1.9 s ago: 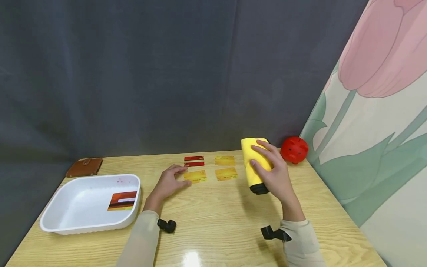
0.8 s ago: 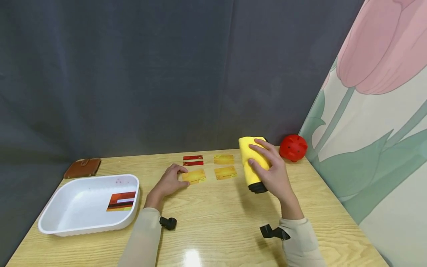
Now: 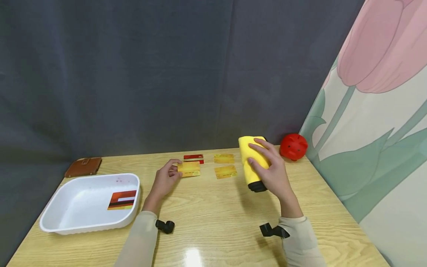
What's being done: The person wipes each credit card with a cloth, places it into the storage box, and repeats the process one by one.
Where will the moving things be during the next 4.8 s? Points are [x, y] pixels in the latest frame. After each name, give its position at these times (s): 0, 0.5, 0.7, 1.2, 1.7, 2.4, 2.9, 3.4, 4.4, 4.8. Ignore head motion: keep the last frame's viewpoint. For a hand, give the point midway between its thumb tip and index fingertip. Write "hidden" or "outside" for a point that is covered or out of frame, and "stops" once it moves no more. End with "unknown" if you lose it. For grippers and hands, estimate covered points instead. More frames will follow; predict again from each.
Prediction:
rolled yellow cloth: [254, 163] [249, 165] [245, 167] [231, 172] [220, 176] [219, 178] [240, 167] stops
yellow credit card: [189, 169] [194, 165] [196, 164] [198, 163] [200, 166] [199, 167] [202, 166] [202, 164] [193, 163] [194, 166]
left hand: [187, 168] [192, 167] [192, 167] [194, 167] [201, 169] [202, 169] [198, 170] [200, 171] [190, 166] [189, 163]
right hand: [254, 153] [248, 155] [244, 157] [230, 164] [217, 170] [216, 171] [238, 159] [241, 158] stops

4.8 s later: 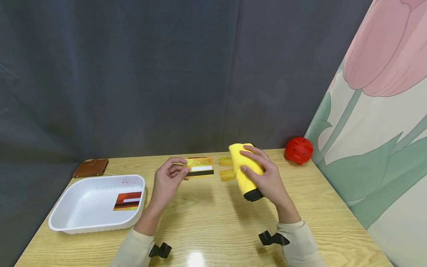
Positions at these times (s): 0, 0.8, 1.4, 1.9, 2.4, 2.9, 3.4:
rolled yellow cloth: [246, 171] [242, 173] [226, 181] [222, 183] [218, 185] [230, 178] [245, 171]
left hand: [193, 165] [198, 168] [204, 170] [204, 170] [205, 171] [205, 171] [196, 167]
right hand: [246, 161] [240, 164] [222, 172] [217, 176] [214, 179] [228, 168] [245, 161]

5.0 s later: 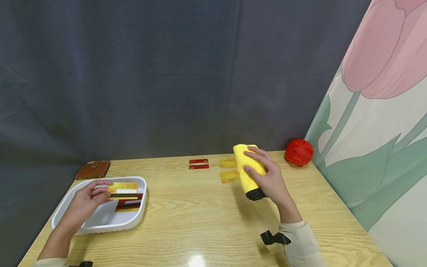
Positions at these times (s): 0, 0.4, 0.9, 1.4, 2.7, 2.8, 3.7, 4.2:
rolled yellow cloth: [250, 171] [249, 172] [248, 172] [247, 173] [245, 174] [245, 174] [262, 167] [269, 165]
yellow credit card: [123, 191] [126, 191] [129, 191] [129, 191] [127, 203] stops
left hand: [116, 188] [119, 187] [123, 186] [122, 186] [122, 192] [123, 190] [199, 169] [220, 173]
right hand: [250, 161] [249, 161] [247, 162] [246, 163] [245, 164] [245, 164] [263, 157] [271, 153]

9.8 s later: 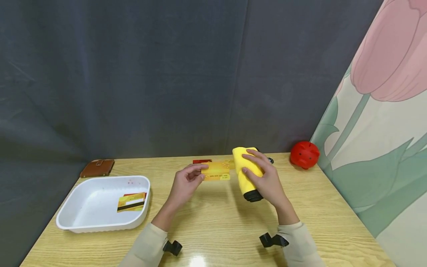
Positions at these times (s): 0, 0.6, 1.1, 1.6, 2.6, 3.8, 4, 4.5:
rolled yellow cloth: [248, 174] [252, 172] [255, 171] [258, 170] [243, 176] [239, 179] [247, 176] [255, 172]
yellow credit card: [216, 171] [218, 174] [209, 166] [204, 163] [211, 167] [215, 169] [217, 170] [203, 160]
left hand: [211, 172] [214, 174] [205, 171] [199, 163] [209, 170] [214, 171] [214, 171] [199, 162]
right hand: [247, 163] [251, 161] [255, 160] [259, 159] [242, 166] [236, 170] [245, 166] [254, 162]

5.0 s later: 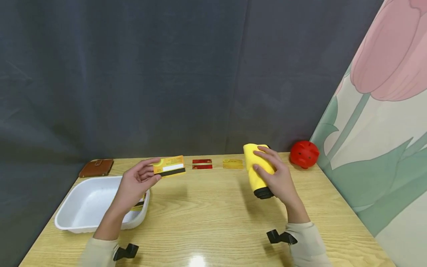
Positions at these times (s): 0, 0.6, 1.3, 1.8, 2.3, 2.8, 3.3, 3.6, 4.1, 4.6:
rolled yellow cloth: [259, 171] [261, 170] [262, 170] [261, 170] [261, 170] [260, 170] [261, 170] [264, 169] [269, 167] [273, 167]
yellow credit card: [169, 166] [127, 183] [133, 189] [135, 189] [137, 194] [136, 194] [126, 202] stops
left hand: [164, 168] [123, 185] [126, 185] [127, 185] [128, 187] [130, 188] [124, 191] [132, 187] [176, 167] [201, 162]
right hand: [259, 160] [261, 160] [262, 159] [262, 159] [261, 159] [260, 160] [261, 159] [263, 158] [270, 157] [275, 156]

